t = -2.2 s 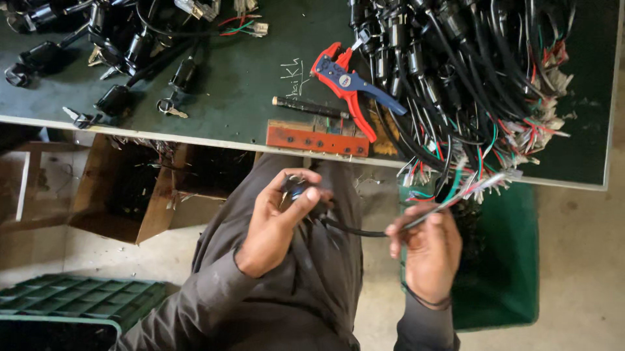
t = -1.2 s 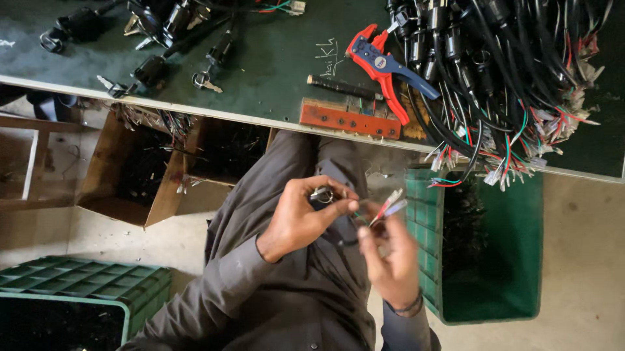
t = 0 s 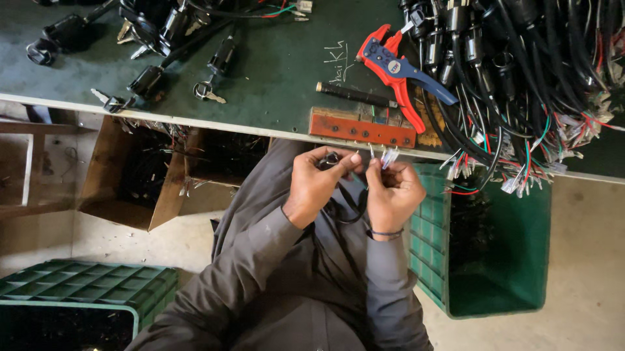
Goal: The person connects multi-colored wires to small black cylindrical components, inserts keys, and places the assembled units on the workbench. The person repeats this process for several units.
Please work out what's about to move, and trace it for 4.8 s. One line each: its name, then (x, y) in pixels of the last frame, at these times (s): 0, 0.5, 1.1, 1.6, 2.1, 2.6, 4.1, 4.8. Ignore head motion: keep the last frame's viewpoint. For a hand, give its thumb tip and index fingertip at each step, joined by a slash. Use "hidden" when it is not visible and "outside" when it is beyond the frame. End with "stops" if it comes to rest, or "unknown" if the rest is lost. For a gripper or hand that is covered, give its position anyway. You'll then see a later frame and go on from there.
black ignition switch with wires: (332, 164) (333, 157) (345, 168) (345, 164) (342, 163) (344, 162) (356, 227) (350, 232)
pair of keys on a ring: (331, 158) (332, 151) hidden hidden hidden hidden (370, 235) (379, 252)
left hand: (355, 158)/(355, 158) (353, 150)/(354, 150) (367, 162)/(366, 170) (365, 160)/(365, 168) (366, 159)/(365, 167) (366, 158)/(366, 165) (344, 238)/(350, 221) (351, 251)/(368, 228)
right hand: (375, 161)/(382, 169) (379, 156)/(380, 155) (382, 160)/(390, 167) (402, 164)/(395, 164) (391, 159)/(386, 169) (393, 159)/(386, 171) (363, 240)/(366, 221) (371, 254)/(383, 237)

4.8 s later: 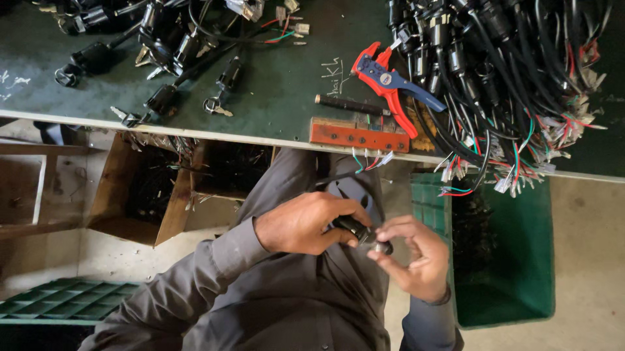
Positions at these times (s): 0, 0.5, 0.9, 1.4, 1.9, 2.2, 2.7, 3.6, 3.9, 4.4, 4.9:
black ignition switch with wires: (352, 227) (356, 212) (355, 217) (363, 226) (354, 218) (352, 218) (350, 219) (361, 219) (363, 224) (379, 235) hidden
pair of keys on a ring: (381, 247) (384, 217) (383, 223) (424, 216) (400, 238) (396, 235) (392, 233) (387, 230) (390, 238) (392, 240) hidden
left hand: (353, 243)/(368, 221) (356, 230)/(369, 206) (355, 235)/(370, 210) (366, 242)/(378, 215) (354, 232)/(370, 207) (357, 239)/(368, 212) (371, 230)/(378, 222) (350, 232)/(381, 206) (341, 243)/(381, 211) (365, 252)/(392, 225) (252, 201)/(273, 187)
right hand: (373, 250)/(384, 232) (387, 227)/(387, 204) (390, 223)/(389, 214) (443, 213)/(435, 208) (378, 234)/(392, 222) (378, 230)/(391, 220) (381, 235)/(391, 224) (394, 236)/(401, 228) (378, 235)/(386, 230) (416, 216)/(407, 204) (578, 153)/(577, 152)

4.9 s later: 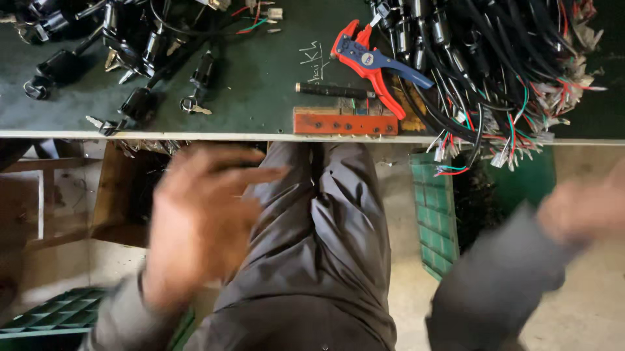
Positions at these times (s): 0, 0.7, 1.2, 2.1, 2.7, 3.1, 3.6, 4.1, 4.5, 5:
black ignition switch with wires: hidden (119, 15) (326, 184) (328, 198) (328, 164) (330, 161) (330, 157) (338, 159) stops
pair of keys on a ring: hidden hidden (331, 176) (333, 195) (326, 158) hidden hidden hidden hidden hidden
left hand: (237, 208)/(258, 192) (156, 21)/(145, 15) (344, 196)/(347, 170) (360, 204)/(356, 191) (348, 160)/(348, 156) (349, 154)/(350, 154) (352, 148)/(353, 151) (360, 153)/(359, 163) stops
right hand: (587, 135)/(587, 135) (429, 173)/(428, 161) (389, 212)/(372, 210) (366, 226)/(365, 209) (371, 154)/(375, 159) (366, 155)/(371, 158) (376, 150)/(377, 144) (377, 153)/(384, 156) stops

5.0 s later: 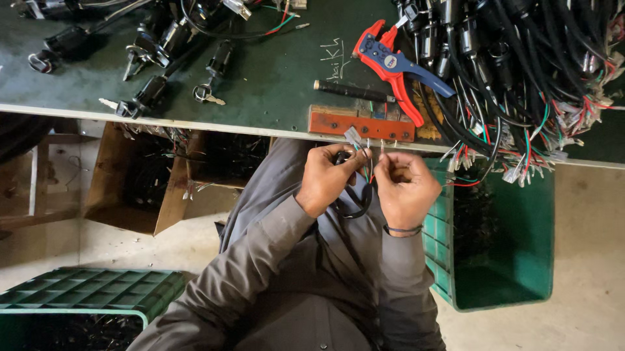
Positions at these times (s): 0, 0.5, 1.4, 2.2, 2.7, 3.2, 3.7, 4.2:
black ignition switch with wires: (343, 159) (345, 159) (341, 160) (338, 156) (373, 261) (364, 253) (360, 223) (357, 224)
pair of keys on a ring: hidden hidden hidden (337, 154) (395, 266) (379, 256) (379, 225) (405, 245)
left hand: (367, 152)/(363, 166) (367, 153)/(365, 165) (368, 151)/(360, 166) (361, 148)/(355, 153) (364, 277)/(406, 254) (358, 272)/(378, 246) (353, 239)/(357, 216) (361, 244)/(372, 223)
right hand: (383, 157)/(389, 157) (384, 148)/(391, 145) (393, 154)/(399, 156) (367, 157)/(361, 156) (369, 143)/(361, 146) (361, 148)/(353, 150) (372, 234)/(375, 227) (377, 239)/(389, 221)

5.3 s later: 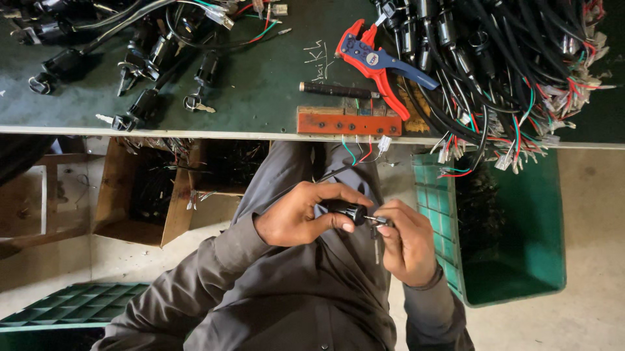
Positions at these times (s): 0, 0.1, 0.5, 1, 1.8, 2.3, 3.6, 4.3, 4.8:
black ignition switch with wires: (344, 210) (344, 211) (349, 216) (373, 232) hidden hidden hidden hidden hidden
black ignition switch with wires: hidden hidden hidden hidden hidden hidden (328, 192) (318, 194) (320, 162)
pair of keys on a ring: (379, 228) (376, 229) (373, 228) (397, 214) hidden hidden hidden hidden hidden
left hand: (351, 229)/(367, 205) (350, 230)/(367, 206) (350, 234)/(364, 207) (369, 249)/(376, 211) unknown
right hand: (381, 221)/(378, 216) (377, 224)/(378, 216) (373, 234)/(375, 225) (400, 240)/(377, 224) (495, 99)/(498, 92) (415, 199)/(418, 187) (368, 209)/(372, 197) (361, 198)/(359, 199) (364, 156)/(372, 158)

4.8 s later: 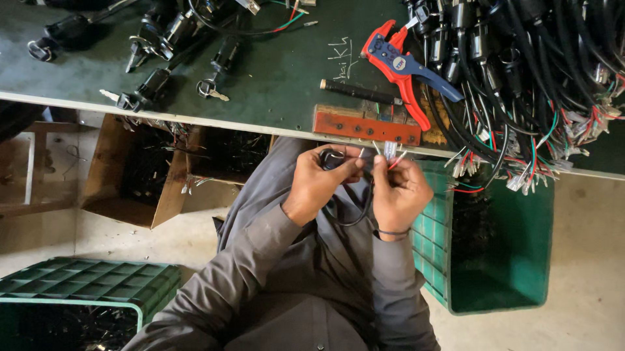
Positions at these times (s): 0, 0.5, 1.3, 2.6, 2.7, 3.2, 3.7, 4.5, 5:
black ignition switch with wires: (333, 161) (334, 160) (340, 157) (340, 156) (340, 158) (341, 156) (348, 217) (364, 229) (367, 230)
left hand: (358, 159)/(359, 157) (359, 154)/(358, 157) (363, 152)/(365, 160) (364, 149)/(365, 159) (364, 150)/(365, 160) (363, 151)/(363, 155) (361, 215)/(358, 181) (345, 236)/(352, 226) (344, 234)/(357, 223)
right hand: (379, 159)/(387, 162) (385, 161)/(387, 153) (384, 163)/(389, 169) (400, 155)/(401, 154) (400, 157)/(401, 156) (374, 160)/(366, 161) (367, 152)/(364, 151) (369, 239)/(375, 231) (359, 240)/(362, 226)

